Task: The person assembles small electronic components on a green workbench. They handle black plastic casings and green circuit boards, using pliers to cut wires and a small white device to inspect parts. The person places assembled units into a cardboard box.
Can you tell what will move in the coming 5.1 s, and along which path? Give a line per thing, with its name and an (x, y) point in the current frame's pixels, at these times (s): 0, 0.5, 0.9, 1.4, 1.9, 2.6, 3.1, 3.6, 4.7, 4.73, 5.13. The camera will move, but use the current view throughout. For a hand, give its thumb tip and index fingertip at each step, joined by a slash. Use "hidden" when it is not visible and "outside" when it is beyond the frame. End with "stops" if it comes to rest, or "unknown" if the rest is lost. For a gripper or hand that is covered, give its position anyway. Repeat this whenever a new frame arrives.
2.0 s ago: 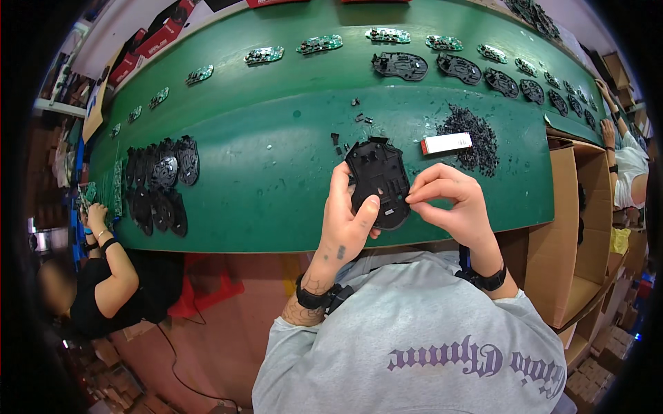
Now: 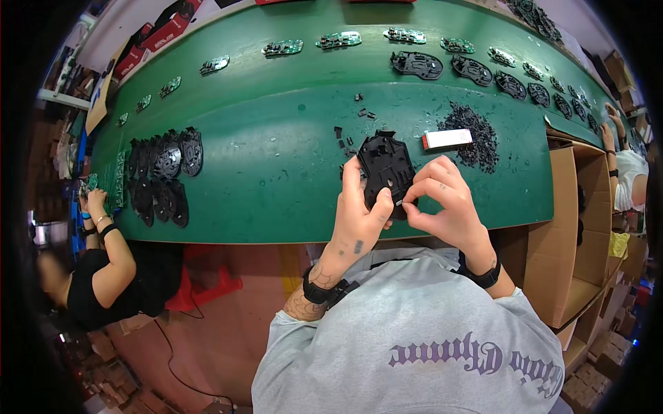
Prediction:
black plastic mouse base: (386, 174) (384, 172) (382, 159) (380, 94) (361, 65) (375, 64) stops
left hand: (389, 190)/(370, 156) (383, 186)/(364, 154) (374, 166)/(342, 130) (363, 81)/(347, 76) (350, 64)/(327, 55) (364, 182)/(325, 138) (397, 177)/(367, 136) (391, 176)/(375, 140) (319, 176)/(292, 152) (315, 174)/(286, 151) (300, 167)/(271, 145)
right hand: (411, 205)/(416, 200) (426, 188)/(431, 180) (414, 177)/(406, 191) (455, 164)/(448, 162) (478, 174)/(472, 174) (486, 175)/(470, 191) (562, 198)/(556, 197) (563, 239)/(573, 242) (541, 255)/(561, 259) (539, 255)/(560, 261) (545, 264)/(563, 278)

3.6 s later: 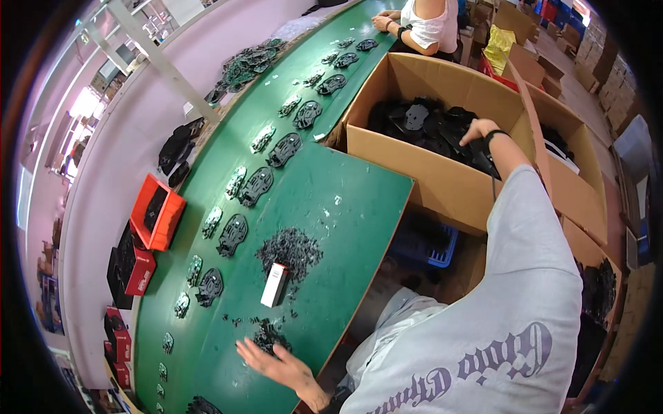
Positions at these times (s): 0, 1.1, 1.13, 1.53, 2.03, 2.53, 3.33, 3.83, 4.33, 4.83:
black plastic mouse base: hidden hidden hidden hidden hidden hidden (464, 49) (285, 324) (267, 380) (272, 379)
black plastic mouse base: hidden hidden hidden hidden hidden (501, 145) (476, 84) (358, 317) (366, 317) (376, 343)
black plastic mouse base: hidden hidden hidden hidden hidden hidden hidden (339, 307) (348, 312) (362, 353)
left hand: (276, 342)/(247, 337) (250, 379)/(230, 379) (249, 379)/(229, 380) (244, 379)/(224, 380) (244, 379)/(225, 380) (241, 382)/(227, 379) (268, 383)/(257, 374) (313, 354)/(270, 324) (312, 364)/(271, 367) (326, 361)/(299, 360)
right hand: (460, 146)/(471, 128) (470, 172)/(486, 144) (469, 175)/(487, 146) (482, 169)/(506, 148) (486, 184)/(503, 161) (496, 158)/(502, 156) (476, 81)/(480, 71) (358, 325)/(331, 307) (360, 326)/(346, 315) (376, 352)/(357, 344)

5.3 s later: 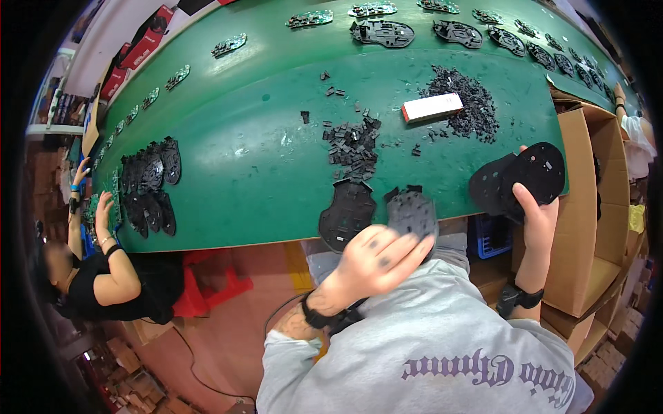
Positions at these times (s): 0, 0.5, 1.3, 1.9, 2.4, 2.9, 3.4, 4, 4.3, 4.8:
black plastic mouse base: (347, 215) (347, 215) (357, 211) (374, 216) stops
black plastic mouse base: (412, 219) (420, 207) stops
black plastic mouse base: (495, 186) (503, 189) (503, 177) (477, 169) (475, 175) stops
black plastic mouse base: (536, 177) (514, 179) (509, 165) (507, 154) (540, 184) (551, 160) (533, 167) (512, 158) (513, 161) (509, 171)
pile of small flat black plastic pieces: (352, 147) (352, 147) (352, 147) (352, 147) (349, 124) (333, 115) (333, 113) (343, 116) (341, 114) (340, 122)
left hand: (408, 258)/(428, 245) (347, 260)/(359, 234) (366, 251)/(372, 220) (327, 190)/(343, 153) (377, 176)/(409, 158) (372, 169)/(405, 155) (331, 155)/(360, 147) (351, 118)/(350, 114) (352, 128)/(353, 124) (337, 124)/(339, 117)
right hand: (515, 189)/(521, 157) (503, 188)/(511, 159) (504, 180)/(507, 152) (492, 159)/(491, 134) (529, 186)/(528, 164) (539, 164)/(560, 148) (536, 165)/(543, 158) (507, 180)/(524, 167) (507, 183)/(524, 177) (513, 189)/(526, 180)

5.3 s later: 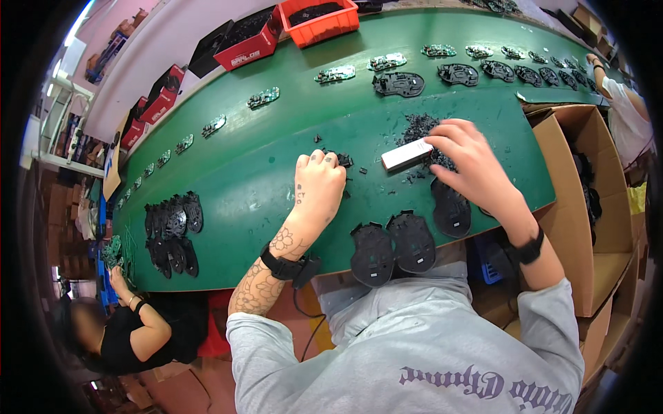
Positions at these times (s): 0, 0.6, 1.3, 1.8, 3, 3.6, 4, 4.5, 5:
small white and red carton: (407, 155) (417, 156) (398, 284) (393, 287) (343, 217) (250, 214) (299, 189) (301, 185) (272, 174)
pile of small flat black plastic pieces: (335, 169) (311, 185) stops
left hand: (337, 176)/(338, 175) (364, 187)/(373, 171) (372, 306)/(368, 285) (370, 313)/(361, 294) (326, 255)/(296, 251) (254, 229)/(265, 210) (283, 223)/(269, 209) (282, 213)/(272, 202) (271, 212)/(276, 193)
right hand: (441, 168)/(433, 143) (431, 179)/(422, 159) (396, 293)/(390, 275) (392, 294)/(386, 274) (332, 226)/(336, 185) (244, 224)/(212, 192) (291, 165)/(281, 159) (283, 187)/(275, 137) (262, 182)/(252, 133)

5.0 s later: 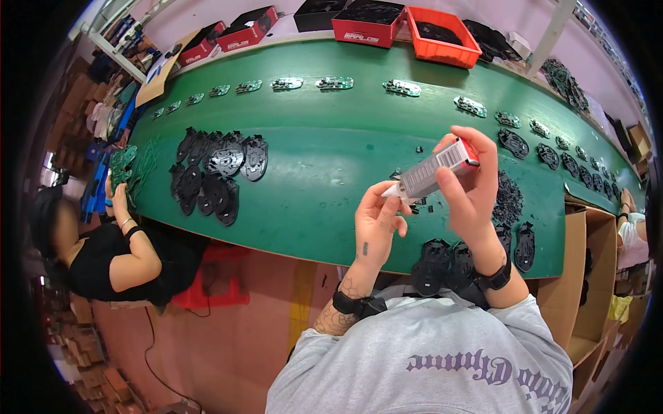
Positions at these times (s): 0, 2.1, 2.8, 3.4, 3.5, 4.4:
small white and red carton: (437, 170) (378, 159) stops
small white glue bottle: (397, 191) (383, 363) outside (312, 168) (284, 173) (167, 183)
white conical bottle cap: (388, 193) hidden hidden (326, 167) (339, 171) (339, 171)
left hand: (390, 198)/(394, 182) (426, 391)/(429, 333) outside (320, 167)/(306, 158) (289, 165)/(279, 161) (168, 185)/(168, 187)
right hand: (436, 173)/(453, 130) (485, 202)/(479, 199) (504, 213)/(499, 210) (524, 210)/(519, 208) (524, 211)/(519, 209) (554, 214)/(549, 214)

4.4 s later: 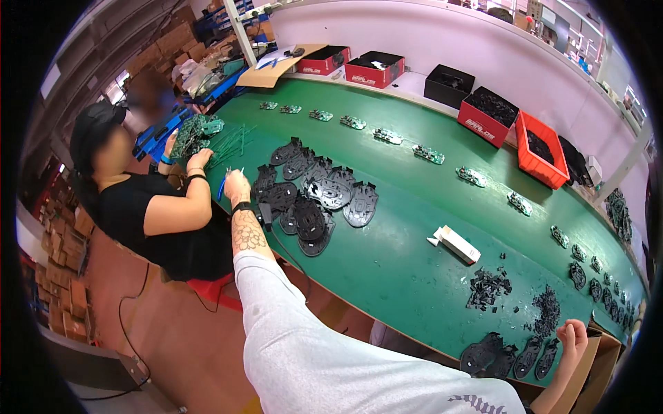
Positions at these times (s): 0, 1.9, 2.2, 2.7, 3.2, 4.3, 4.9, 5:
small white glue bottle: (239, 174) (529, 323) (525, 324) (524, 321) (522, 314) (509, 302) (515, 318) (516, 315)
blue-handled cutting pliers: (224, 184) (556, 323) (554, 323) (551, 322) (545, 319) (559, 312) stops
left hand: (240, 177)/(239, 178) (530, 319)/(525, 328) (527, 315)/(521, 326) (527, 312)/(520, 323) (524, 304)/(516, 317) (518, 287)/(509, 307) (529, 299)/(506, 327) (527, 297)/(508, 325)
right hand: (572, 323)/(567, 323) (519, 339)/(538, 316) (517, 341)/(536, 315) (516, 341)/(535, 311) (517, 338)/(528, 315) (522, 318)/(533, 299) (521, 327)/(534, 304) (520, 327)/(533, 304)

